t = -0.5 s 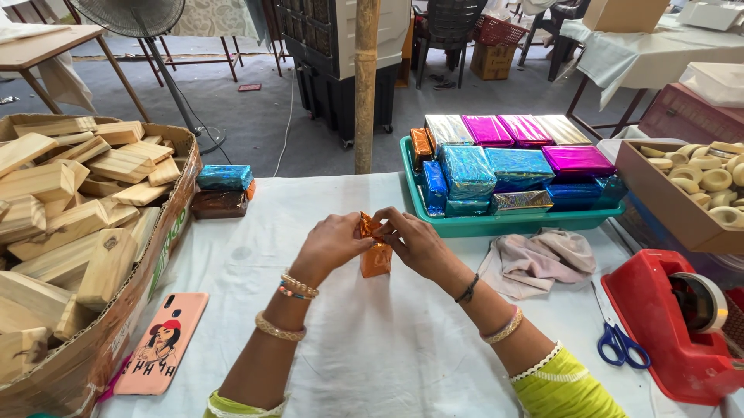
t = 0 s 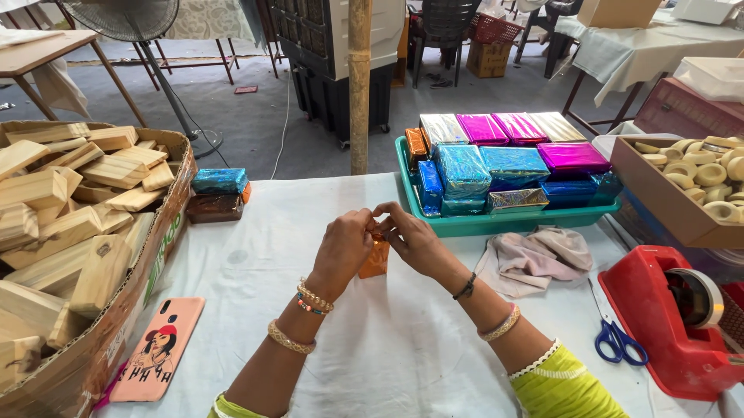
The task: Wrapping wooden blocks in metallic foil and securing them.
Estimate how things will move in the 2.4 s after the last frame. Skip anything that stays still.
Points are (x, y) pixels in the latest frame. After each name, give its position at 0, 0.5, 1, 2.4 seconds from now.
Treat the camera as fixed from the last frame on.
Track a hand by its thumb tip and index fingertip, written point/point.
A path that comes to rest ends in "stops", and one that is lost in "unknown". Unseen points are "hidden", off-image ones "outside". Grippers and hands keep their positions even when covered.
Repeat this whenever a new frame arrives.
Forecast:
left hand: (368, 231)/(368, 229) (375, 239)/(376, 235) (371, 246)/(381, 239) (374, 227)/(369, 212)

